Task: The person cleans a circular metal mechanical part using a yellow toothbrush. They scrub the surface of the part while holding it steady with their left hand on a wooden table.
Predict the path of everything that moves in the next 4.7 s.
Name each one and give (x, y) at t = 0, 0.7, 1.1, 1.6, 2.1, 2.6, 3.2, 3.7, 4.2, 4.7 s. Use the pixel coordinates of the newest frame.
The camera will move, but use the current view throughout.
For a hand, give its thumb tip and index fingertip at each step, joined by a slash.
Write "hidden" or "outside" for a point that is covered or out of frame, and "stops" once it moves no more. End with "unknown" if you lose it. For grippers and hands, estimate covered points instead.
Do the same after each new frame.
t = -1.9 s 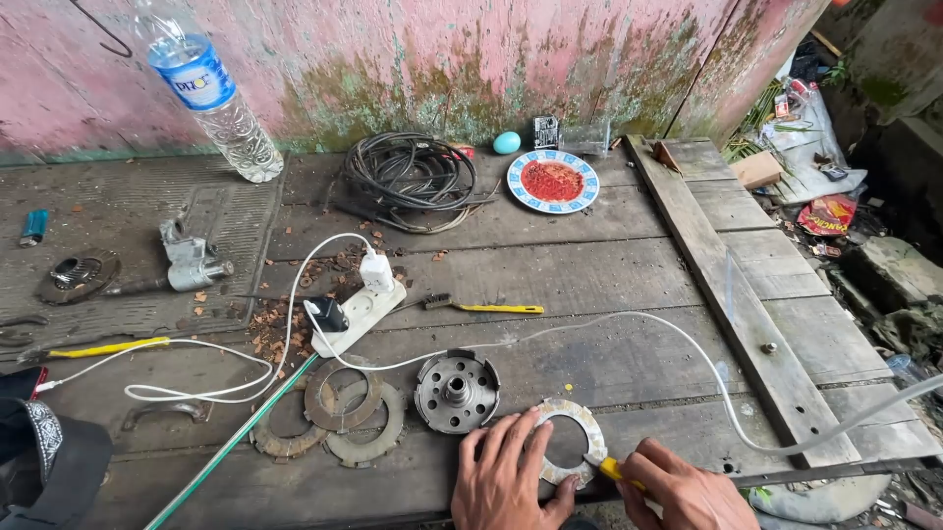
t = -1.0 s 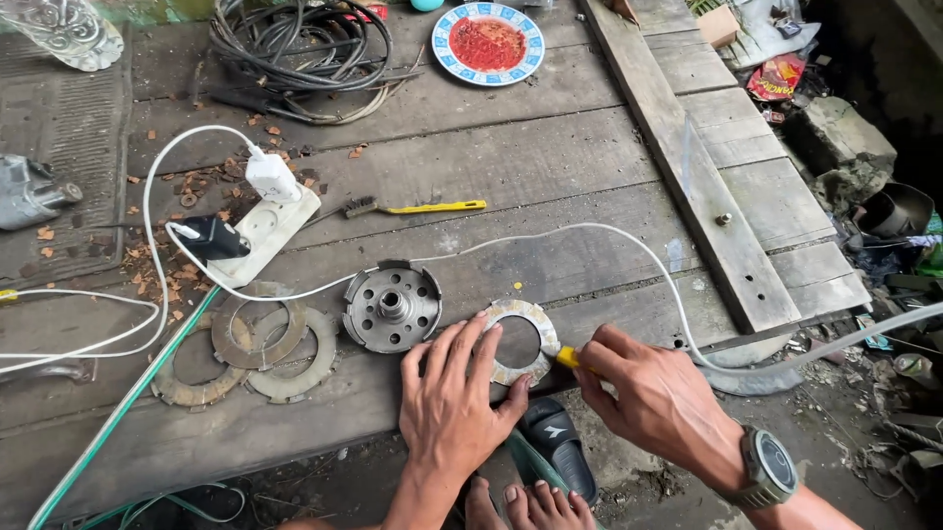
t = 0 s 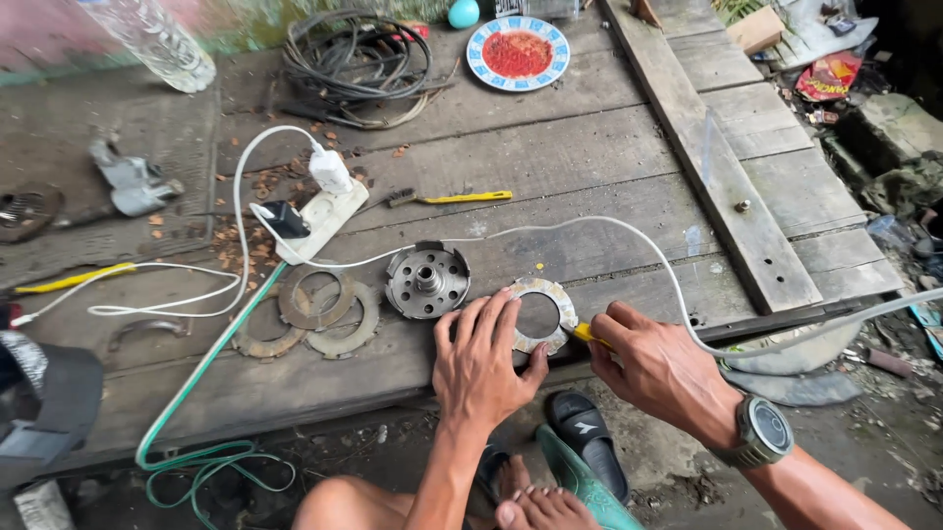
yellow-handled scraping tool: (592, 336) (596, 320) (597, 313) (600, 303) (607, 291) (607, 294) (610, 294) (605, 289) (601, 283) (587, 291)
left hand: (540, 344)/(517, 301) (547, 356)/(518, 311) (546, 352)/(521, 310) (544, 352)/(518, 307) (546, 345)/(519, 305) (546, 339)/(519, 302) (546, 337)/(519, 301) (568, 286)/(618, 207) (507, 339)/(517, 295) (356, 319)/(354, 303)
right hand: (596, 346)/(607, 346) (593, 330)/(595, 317) (597, 326)/(600, 316) (608, 298)/(607, 300) (597, 305)/(594, 295) (601, 302)/(601, 297) (603, 309)/(598, 295) (602, 300)/(602, 308) (592, 297)/(581, 285) (580, 304)/(572, 292)

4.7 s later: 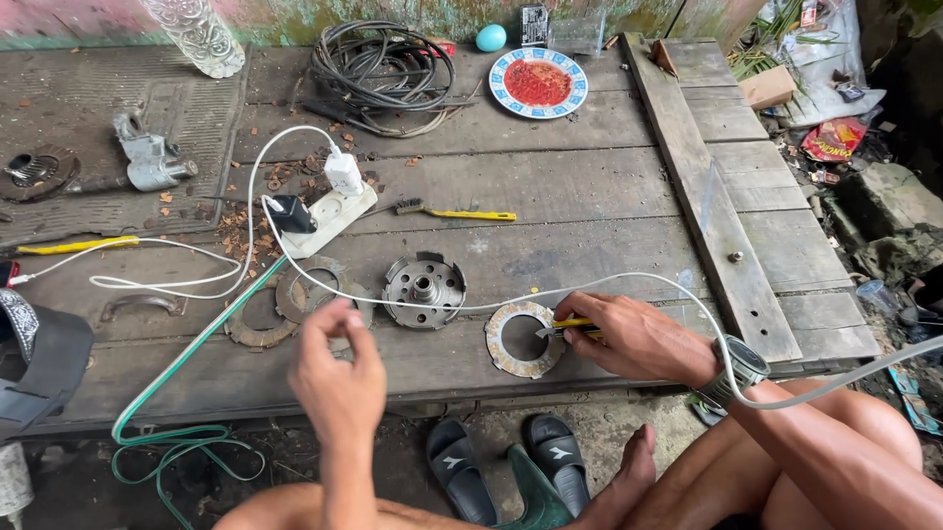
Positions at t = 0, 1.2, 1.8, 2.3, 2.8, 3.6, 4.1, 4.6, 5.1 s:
silver clutch plate ring with tan residue: (525, 339) (525, 339) (525, 339) (525, 339) (525, 339) (526, 339) (528, 340) (512, 358) (500, 357)
yellow-handled scraping tool: (575, 322) (571, 313) (570, 313) (576, 310) (574, 312) (576, 332) (576, 351) (564, 362) (553, 357)
white power strip with plugged-in chargers: (327, 218) (353, 181) (303, 177) (307, 188) stops
left hand: (349, 323)/(349, 307) (352, 206)/(309, 186) (312, 203)/(265, 185) (314, 243)/(271, 223) (394, 295)/(384, 290) (558, 379)/(497, 319) (555, 381)/(498, 308) (531, 401)/(501, 310) (509, 396)/(483, 327)
right hand: (567, 335)/(561, 321) (562, 328)/(561, 318) (562, 324)/(560, 318) (565, 322)/(568, 309) (565, 323)/(576, 312) (573, 337)/(582, 328) (572, 360)/(587, 351) (558, 371)/(572, 363) (553, 365)/(570, 361)

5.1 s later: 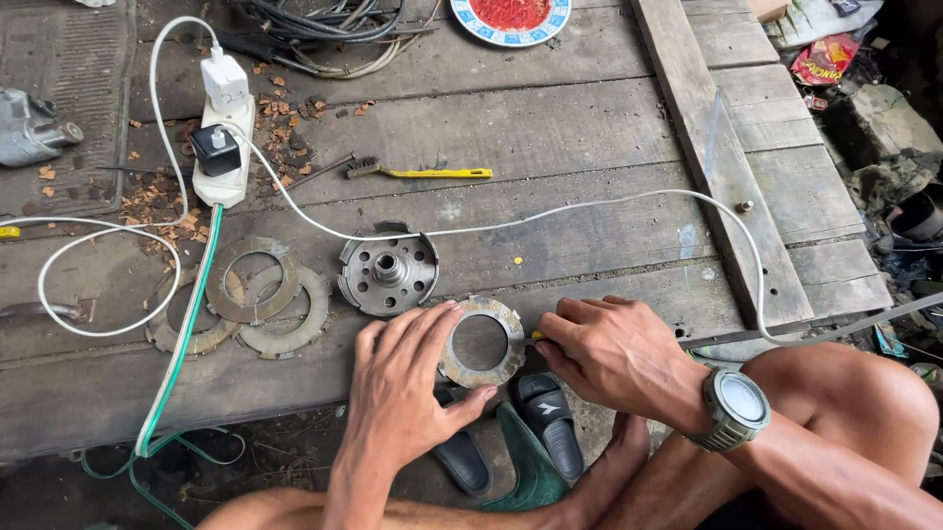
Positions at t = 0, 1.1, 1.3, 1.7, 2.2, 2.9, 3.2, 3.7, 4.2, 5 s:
yellow-handled scraping tool: (541, 336) (525, 357) (530, 346) (524, 361) (530, 340) (529, 343) (529, 346) (532, 347) (535, 339) (526, 360)
right hand: (540, 345)/(559, 338) (527, 368)/(545, 357) (528, 355)/(549, 347) (524, 370)/(542, 364) (530, 351)/(552, 340) (527, 353)/(547, 345) (534, 352)/(555, 342) (534, 355)/(555, 347) (535, 346)/(556, 338) (524, 368)/(545, 361)

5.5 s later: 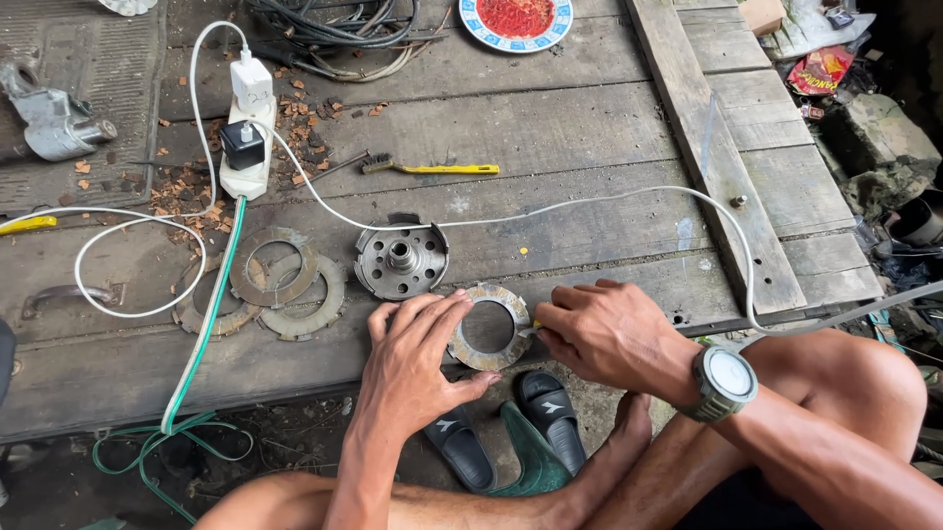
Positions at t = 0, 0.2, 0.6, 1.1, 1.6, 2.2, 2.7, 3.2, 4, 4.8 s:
yellow-handled scraping tool: (538, 325) (530, 345) (530, 345) (530, 335) (521, 349) (523, 350) (521, 349) hidden hidden hidden
left hand: (497, 376)/(469, 304) (496, 377)/(468, 302) (495, 377)/(469, 304) (494, 379)/(468, 304) (488, 378)/(470, 302) (486, 379)/(468, 306) (485, 378)/(469, 305) (466, 355)/(470, 303) stops
right hand: (536, 331)/(558, 326) (532, 349)/(545, 342) (529, 352)/(547, 348) (531, 340)/(552, 333) (522, 357)/(541, 351) (530, 352)/(540, 353) (527, 360)/(535, 357) stops

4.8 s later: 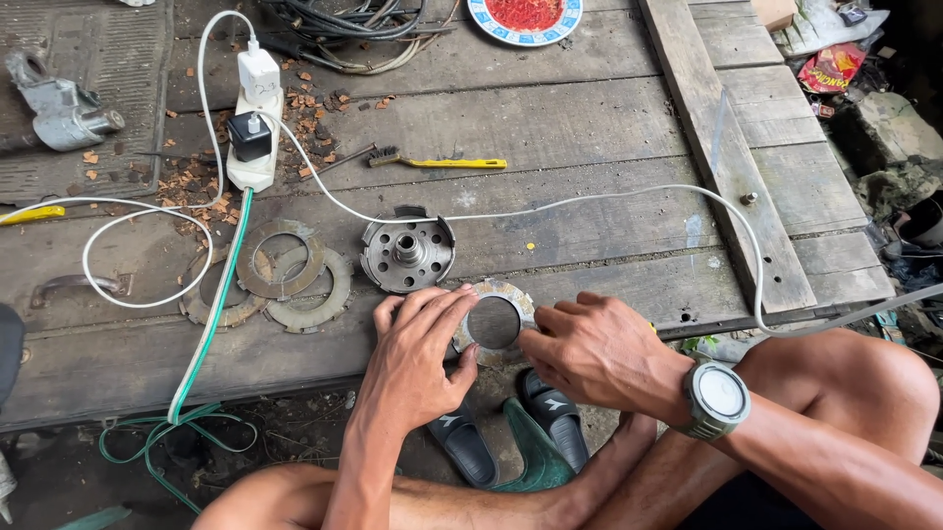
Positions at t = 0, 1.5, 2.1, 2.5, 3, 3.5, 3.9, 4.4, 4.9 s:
yellow-handled scraping tool: hidden (519, 349) (541, 289) (534, 316) (542, 341) (540, 293) (569, 301) (583, 342) (551, 358)
left hand: (472, 348)/(476, 298) (472, 350)/(476, 300) (493, 438)/(482, 446) (581, 480)/(544, 488) (548, 501)/(520, 498) (548, 482)/(521, 488) (554, 477)/(533, 480) (536, 386)/(503, 340) (492, 357)/(488, 346)
right hand: (530, 356)/(543, 353) (527, 355)/(537, 347) (529, 308)/(534, 275) (542, 325)/(529, 297) (537, 360)/(542, 323) (535, 311)/(536, 279) (562, 313)/(568, 294) (572, 347)/(589, 338) (545, 364)/(562, 364)

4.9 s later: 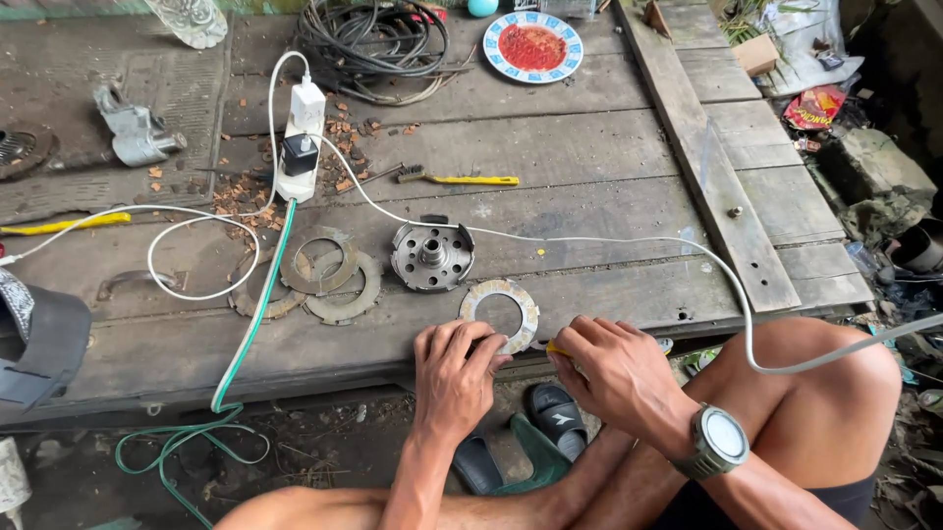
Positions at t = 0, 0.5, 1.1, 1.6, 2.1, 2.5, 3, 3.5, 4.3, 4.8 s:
right hand: (553, 354)/(569, 354) (545, 353)/(552, 345) (543, 344)/(553, 341) (543, 340)/(555, 338) (542, 347)/(553, 344) (545, 346)/(561, 351) (544, 344)/(562, 349) stops

